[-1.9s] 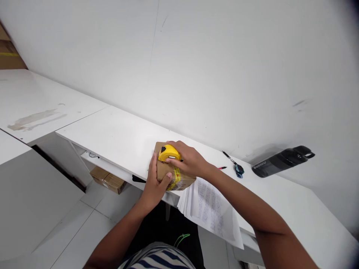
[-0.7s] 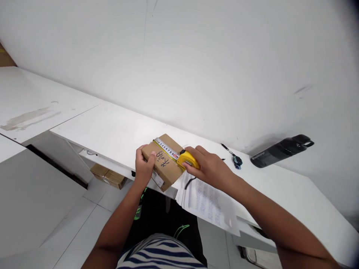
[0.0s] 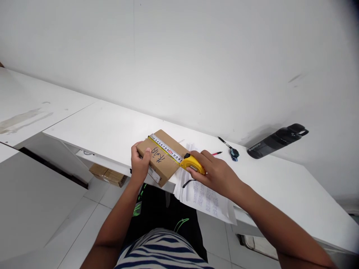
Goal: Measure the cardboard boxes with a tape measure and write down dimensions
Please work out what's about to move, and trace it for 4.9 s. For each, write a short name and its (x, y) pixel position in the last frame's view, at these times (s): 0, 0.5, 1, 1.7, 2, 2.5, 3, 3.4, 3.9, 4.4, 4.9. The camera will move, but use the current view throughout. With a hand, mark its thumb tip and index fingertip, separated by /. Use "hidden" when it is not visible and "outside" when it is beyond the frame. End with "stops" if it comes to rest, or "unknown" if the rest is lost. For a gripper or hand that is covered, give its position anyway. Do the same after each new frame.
small cardboard box with yellow tape: (162, 157) (161, 156) (161, 155) (160, 122) stops
yellow tape measure: (192, 164) (194, 165) (196, 166) (229, 185) (219, 180) (222, 167) stops
red pen: (217, 153) (217, 153) (217, 153) (217, 153) (217, 153) (214, 147) (240, 156) (234, 155) stops
left hand: (148, 148)/(143, 144) (149, 148)/(143, 143) (149, 147)/(143, 143) (161, 122)/(144, 118) (230, 188)/(222, 173) (229, 175)/(220, 171) (226, 173)/(217, 169) (227, 173)/(219, 169) stops
right hand: (190, 169)/(188, 156) (191, 169)/(191, 155) (193, 169)/(197, 154) (237, 181)/(235, 178) (226, 190)/(222, 180) (224, 151)/(220, 147) (236, 145)/(225, 148) (223, 148)/(220, 154) stops

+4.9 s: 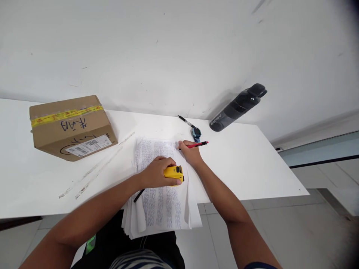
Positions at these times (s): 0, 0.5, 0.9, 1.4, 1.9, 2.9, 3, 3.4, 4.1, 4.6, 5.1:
small cardboard box with yellow tape: (73, 128) (73, 128) (73, 128) (73, 128) (73, 128) (120, 179) (122, 179) (122, 177) (120, 169) (96, 178) (90, 172)
yellow tape measure: (174, 173) (173, 173) (174, 174) (173, 176) (142, 183) (35, 174) (37, 174) (59, 163) (145, 181) (59, 160) (71, 121)
left hand: (181, 183)/(175, 171) (181, 184)/(175, 171) (181, 184)/(175, 171) (179, 182)/(172, 170) (117, 204)/(129, 158) (46, 198)/(60, 167) (60, 192)/(71, 164) (72, 180)/(62, 157) (73, 175)/(75, 156) (52, 212)/(41, 184) (25, 156)/(33, 146)
right hand: (179, 142)/(178, 150) (179, 142)/(179, 150) (180, 141)/(179, 149) (178, 142)/(177, 145) (137, 198)/(147, 155) (20, 191)/(29, 152) (26, 188)/(31, 151) (53, 177)/(41, 150) (145, 193)/(132, 168) (52, 180)/(58, 146) (64, 127)/(80, 118)

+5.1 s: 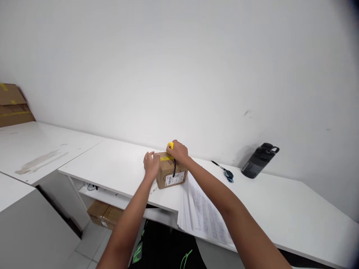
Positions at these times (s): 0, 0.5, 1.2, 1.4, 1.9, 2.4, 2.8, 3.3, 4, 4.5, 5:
small cardboard box with yellow tape: (171, 170) (171, 172) (171, 170) (170, 169) (163, 167) (156, 172) (158, 171) (159, 169) (159, 173) (158, 170) (158, 156)
yellow tape measure: (171, 146) (169, 147) (182, 168) (183, 168) (186, 154) (149, 155) (153, 155) (177, 157) (156, 155) (172, 151) (241, 191)
left hand: (158, 154)/(155, 153) (161, 152)/(163, 153) (162, 151)/(164, 153) (162, 151)/(164, 153) (149, 154)/(151, 157) (138, 164)/(137, 159) (151, 166)/(143, 157) (151, 166)/(145, 155) (150, 166)/(145, 155) (152, 163)/(146, 154) (167, 162)/(154, 148)
right hand: (169, 147)/(172, 145) (167, 150)/(170, 145) (180, 171)/(183, 164) (180, 172)/(183, 164) (182, 155)/(186, 148) (149, 160)/(145, 150) (154, 160)/(149, 153) (177, 162)/(172, 155) (157, 161)/(153, 152) (171, 156)/(171, 144) (241, 184)/(248, 174)

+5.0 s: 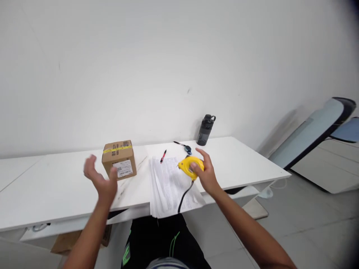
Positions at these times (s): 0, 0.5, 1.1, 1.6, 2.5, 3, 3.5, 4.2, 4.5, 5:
yellow tape measure: (191, 166) (165, 165) (166, 170) (168, 169) (172, 169) (172, 169) (171, 168) (172, 171) (171, 172) (167, 168)
red pen: (163, 156) (163, 156) (164, 146) (186, 152) (185, 153) (186, 152) stops
left hand: (119, 166)/(100, 155) (165, 160)/(165, 164) (167, 168)/(167, 167) (164, 161)/(166, 162) (170, 170)/(171, 166) (169, 169)/(171, 166) (169, 169)/(169, 166) (167, 166)/(169, 167) (166, 165)/(168, 167) (166, 164)/(167, 164)
right hand: (189, 161)/(194, 149) (171, 157)/(168, 158) (170, 150)/(169, 150) (178, 149)/(179, 156) (178, 152)/(180, 158) (179, 152)/(182, 157) (179, 152)/(182, 157) (180, 151)/(184, 156) (181, 150)/(185, 156) (181, 150)/(187, 155)

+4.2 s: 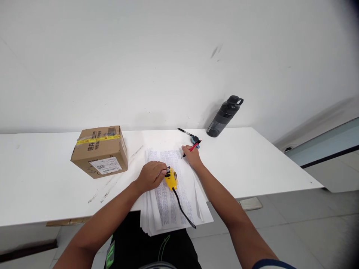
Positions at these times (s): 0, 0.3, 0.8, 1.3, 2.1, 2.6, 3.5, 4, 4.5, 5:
small cardboard box with yellow tape: (100, 152) (100, 152) (100, 152) (100, 152) (100, 152) (100, 152) (100, 152) (100, 152) (100, 152) (104, 160)
yellow tape measure: (171, 179) (170, 179) (165, 173) (164, 174) (159, 169) (167, 242) (181, 156) (142, 137) (129, 140) (100, 142)
red pen: (191, 149) (192, 148) (193, 148) (193, 147) (160, 143) stops
left hand: (165, 171)/(168, 171) (164, 169)/(166, 171) (164, 168)/(165, 167) (162, 166)/(164, 166) (153, 169)/(155, 166) (93, 225)/(101, 216) (55, 171)/(63, 165) (61, 166)/(77, 153) (67, 168)/(81, 152) (81, 163)/(80, 149)
right hand: (184, 146)/(188, 154) (185, 146)/(190, 153) (186, 145)/(193, 153) (186, 145)/(192, 153) (182, 152)/(180, 145) (169, 248)/(159, 224) (186, 163)/(188, 145) (143, 141)/(146, 126) (130, 147)/(133, 133) (101, 151)/(108, 137)

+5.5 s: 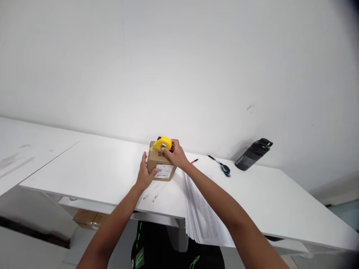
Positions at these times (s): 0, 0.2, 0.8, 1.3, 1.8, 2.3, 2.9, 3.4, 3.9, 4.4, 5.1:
small cardboard box with yellow tape: (162, 162) (165, 159) (169, 164) (170, 164) (171, 165) (172, 166) (173, 164) (173, 164) (172, 164) (174, 165) (177, 172)
yellow tape measure: (163, 144) (170, 137) (168, 138) (169, 139) (167, 139) (172, 146) (178, 143) (168, 138) (181, 154) (169, 137) (166, 147)
left hand: (157, 167)/(145, 151) (161, 171)/(152, 153) (164, 173)/(159, 155) (163, 171)/(156, 154) (161, 163)/(160, 149) (161, 158)/(162, 150) (160, 158)/(162, 149) (159, 159)/(161, 149) (160, 159)/(161, 149) (165, 163)/(164, 152) (173, 176)/(168, 162)
right hand: (163, 146)/(168, 141) (167, 137)/(175, 133) (163, 139)/(169, 133) (165, 139)/(171, 133) (164, 140)/(168, 129) (170, 149)/(170, 141) (176, 144)/(176, 136) (167, 140)/(167, 133) (178, 155)/(177, 146) (169, 142)/(170, 130) (166, 150)/(164, 139)

